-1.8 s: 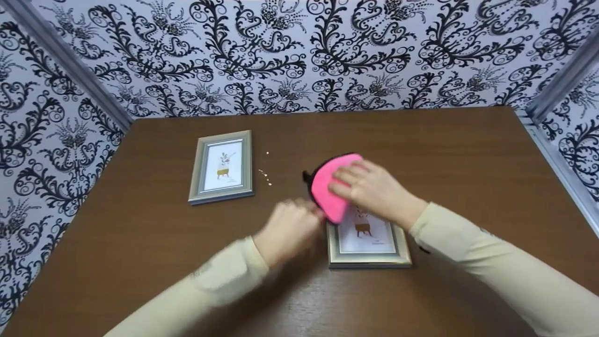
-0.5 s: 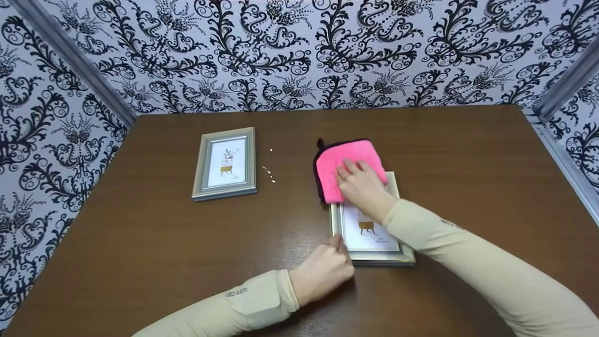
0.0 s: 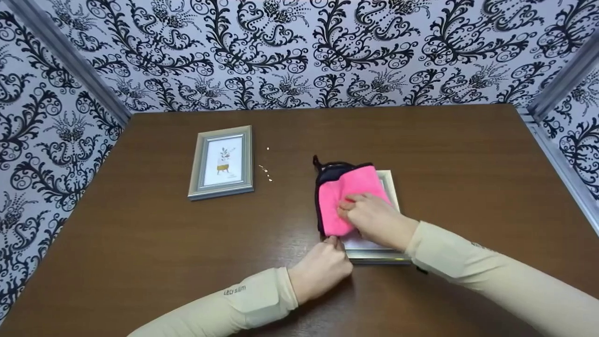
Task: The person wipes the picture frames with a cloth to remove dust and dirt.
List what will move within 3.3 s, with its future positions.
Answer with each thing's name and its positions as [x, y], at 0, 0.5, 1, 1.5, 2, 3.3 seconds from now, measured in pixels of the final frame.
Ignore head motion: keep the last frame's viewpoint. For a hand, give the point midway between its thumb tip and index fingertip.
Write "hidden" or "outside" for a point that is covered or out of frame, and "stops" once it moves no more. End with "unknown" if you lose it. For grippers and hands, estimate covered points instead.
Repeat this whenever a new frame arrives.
pink cloth with black trim: [351, 198] [341, 169] [328, 186] [332, 175] [333, 186] [433, 173]
cream-gold picture frame: [367, 216] [367, 217] [367, 217] [369, 217] [369, 217] [372, 198]
left hand: [340, 259] [342, 259] [342, 258] [343, 256] [342, 255] [346, 235]
right hand: [347, 217] [335, 180] [325, 211] [328, 197] [328, 211] [437, 159]

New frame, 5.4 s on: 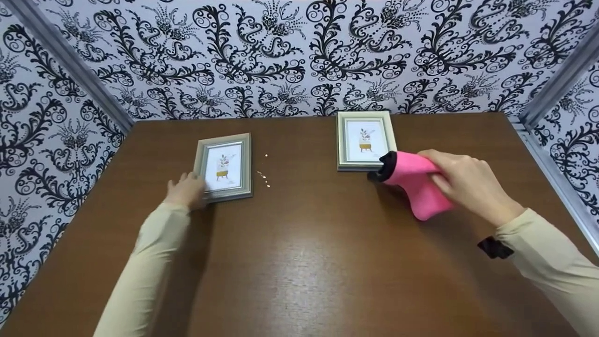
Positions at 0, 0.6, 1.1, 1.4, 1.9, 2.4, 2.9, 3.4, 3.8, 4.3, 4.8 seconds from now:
pink cloth with black trim: [416, 181] [416, 182] [413, 183] [412, 183] [408, 183] [395, 179] [366, 194] [340, 193] [333, 192] [380, 191] [347, 203]
grey-beige picture frame: [223, 168] [229, 171] [259, 186] [281, 201] [318, 227] [353, 252] stops
left hand: [205, 193] [204, 203] [238, 224] [260, 236] [292, 266] [325, 289] [326, 282] [325, 288] [324, 291] stops
right hand: [425, 166] [422, 167] [420, 168] [418, 169] [414, 169] [401, 166] [364, 206] [333, 203] [330, 204] [377, 205] [341, 221]

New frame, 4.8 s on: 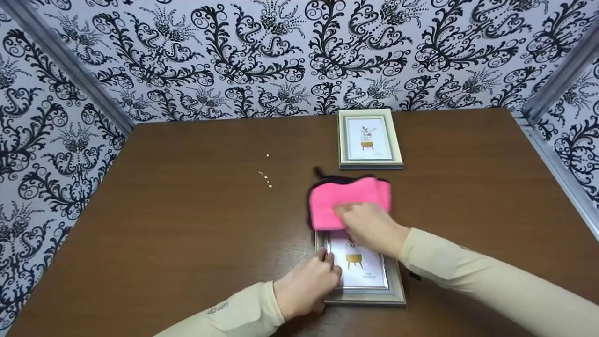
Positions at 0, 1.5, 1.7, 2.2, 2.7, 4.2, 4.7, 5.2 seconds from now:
pink cloth with black trim: [349, 202] [334, 209] [359, 209] [384, 206] [388, 256] [390, 267] [380, 197] [392, 208]
right hand: [344, 220] [337, 224] [361, 223] [390, 219] [403, 271] [403, 283] [385, 210] [391, 223]

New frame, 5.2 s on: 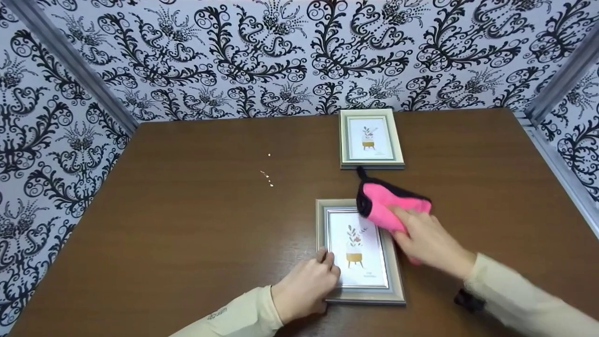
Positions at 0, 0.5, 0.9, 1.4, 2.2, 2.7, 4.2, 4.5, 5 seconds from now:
pink cloth with black trim: [393, 208] [393, 208] [393, 212] [403, 259] [378, 198] [333, 207] [347, 226] [382, 226] [391, 221]
grey-beige picture frame: [358, 250] [358, 249] [358, 249] [357, 249] [368, 239] stops
left hand: [328, 286] [329, 286] [330, 286] [331, 290] [350, 286] [351, 288] [351, 292] [351, 290] [355, 286]
right hand: [392, 223] [390, 223] [391, 229] [399, 281] [375, 215] [337, 224] [358, 248] [386, 244] [390, 244]

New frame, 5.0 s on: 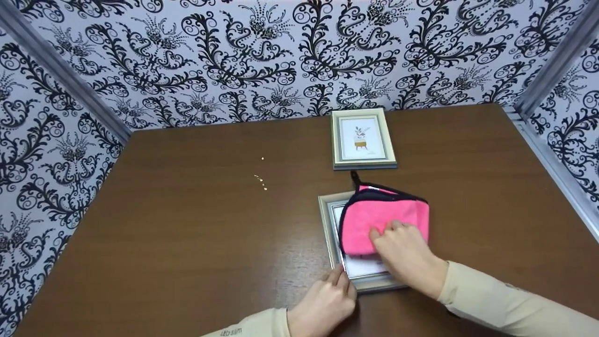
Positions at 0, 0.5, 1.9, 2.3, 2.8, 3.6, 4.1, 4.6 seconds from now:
pink cloth with black trim: [384, 220] [345, 234] [388, 240] [381, 237] [351, 252] [382, 255] [342, 275] [388, 261]
left hand: [349, 287] [354, 294] [325, 200] [324, 197] [323, 198] [329, 196] stops
right hand: [384, 243] [356, 255] [394, 260] [384, 256] [360, 271] [386, 276] [360, 294] [403, 282]

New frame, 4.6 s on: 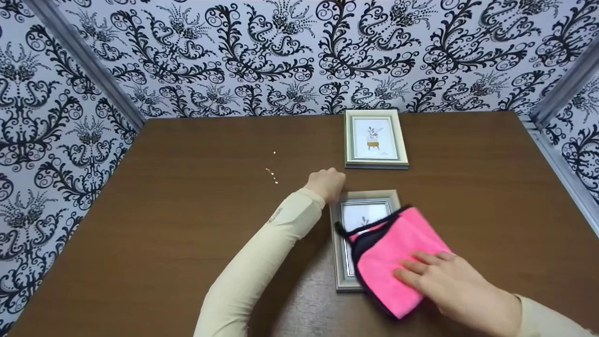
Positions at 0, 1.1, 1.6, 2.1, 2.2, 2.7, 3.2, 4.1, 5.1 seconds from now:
pink cloth with black trim: [398, 260] [391, 266] [402, 267] [348, 272] [344, 278] [360, 281] [390, 280] [425, 278] [351, 272]
right hand: [412, 281] [398, 290] [409, 290] [362, 296] [359, 304] [370, 313] [393, 313] [433, 317] [358, 277]

